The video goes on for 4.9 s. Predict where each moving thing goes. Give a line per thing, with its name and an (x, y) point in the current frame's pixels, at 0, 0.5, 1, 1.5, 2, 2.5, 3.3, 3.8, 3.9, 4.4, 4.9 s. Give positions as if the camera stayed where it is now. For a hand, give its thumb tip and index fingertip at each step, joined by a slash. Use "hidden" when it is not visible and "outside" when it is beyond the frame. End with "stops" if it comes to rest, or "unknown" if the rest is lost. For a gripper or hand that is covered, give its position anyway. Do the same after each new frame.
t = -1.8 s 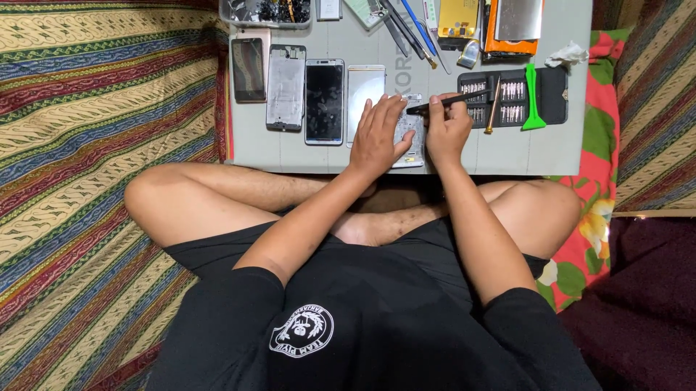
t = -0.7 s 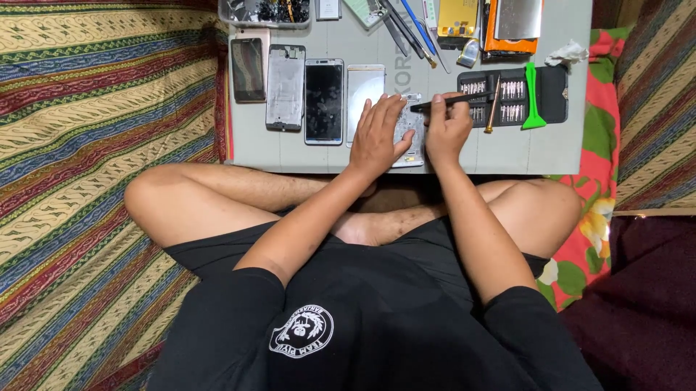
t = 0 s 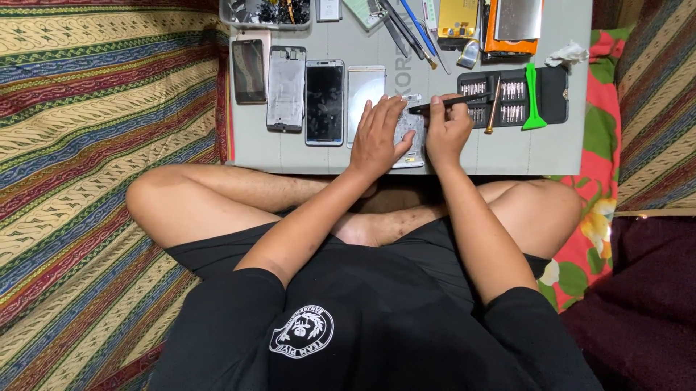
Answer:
left hand: (414, 130)/(405, 101) (413, 130)/(404, 101) (414, 130)/(405, 101) (413, 131)/(404, 102) (413, 133)/(404, 104) (412, 133)/(404, 105) (423, 126)/(411, 121) (311, 382)/(318, 333) (320, 378)/(326, 335) (332, 300)/(340, 285) (384, 324)/(408, 309)

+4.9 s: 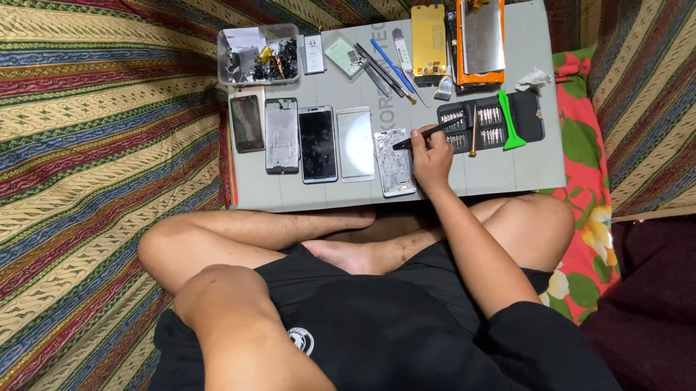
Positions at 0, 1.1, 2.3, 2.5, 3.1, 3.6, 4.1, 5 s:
black handled cleaning brush: (430, 133) (424, 129) (426, 129) (428, 129) (423, 128) (427, 130) (428, 131) (415, 126)
left hand: (366, 344)/(387, 328) (399, 171)/(385, 156) (400, 172)/(388, 143) stops

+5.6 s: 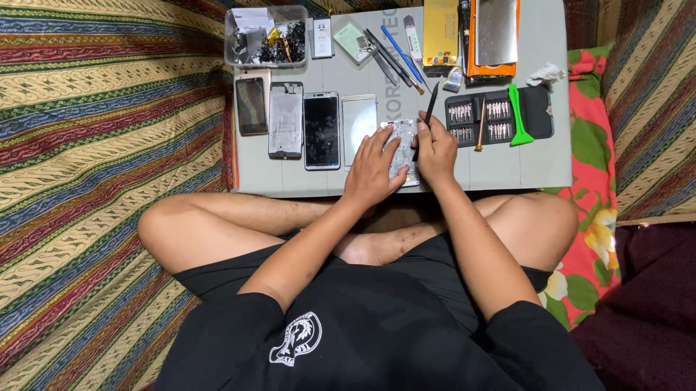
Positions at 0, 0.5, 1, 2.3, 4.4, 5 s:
right hand: (422, 123)/(416, 115) (409, 131)/(420, 113) stops

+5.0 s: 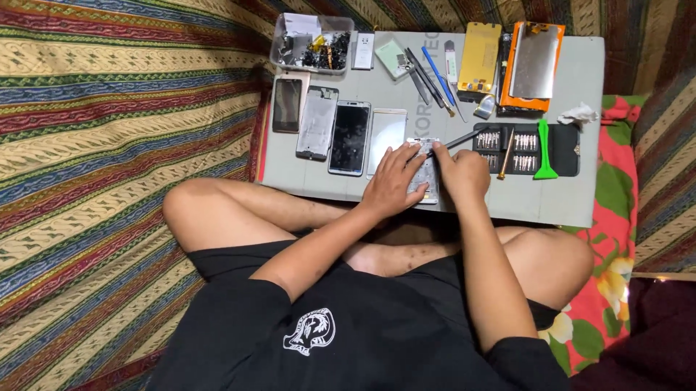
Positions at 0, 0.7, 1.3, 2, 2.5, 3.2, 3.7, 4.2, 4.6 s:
black handled cleaning brush: (449, 146) (463, 140) (477, 151) (466, 158) (467, 159) (461, 157) stops
left hand: (427, 185)/(424, 153) (416, 173)/(418, 157) (411, 171)/(422, 165) (416, 173)/(421, 168) (413, 175)/(424, 169) (434, 189)/(426, 157) (433, 187)/(430, 165) (436, 194)/(431, 166) (435, 193)/(430, 166)
right hand: (437, 149)/(453, 175) (454, 150)/(451, 161) (454, 148)/(455, 148) (448, 153)/(446, 149) (445, 154)/(445, 149) (443, 149)/(446, 144) (441, 143)/(443, 141) stops

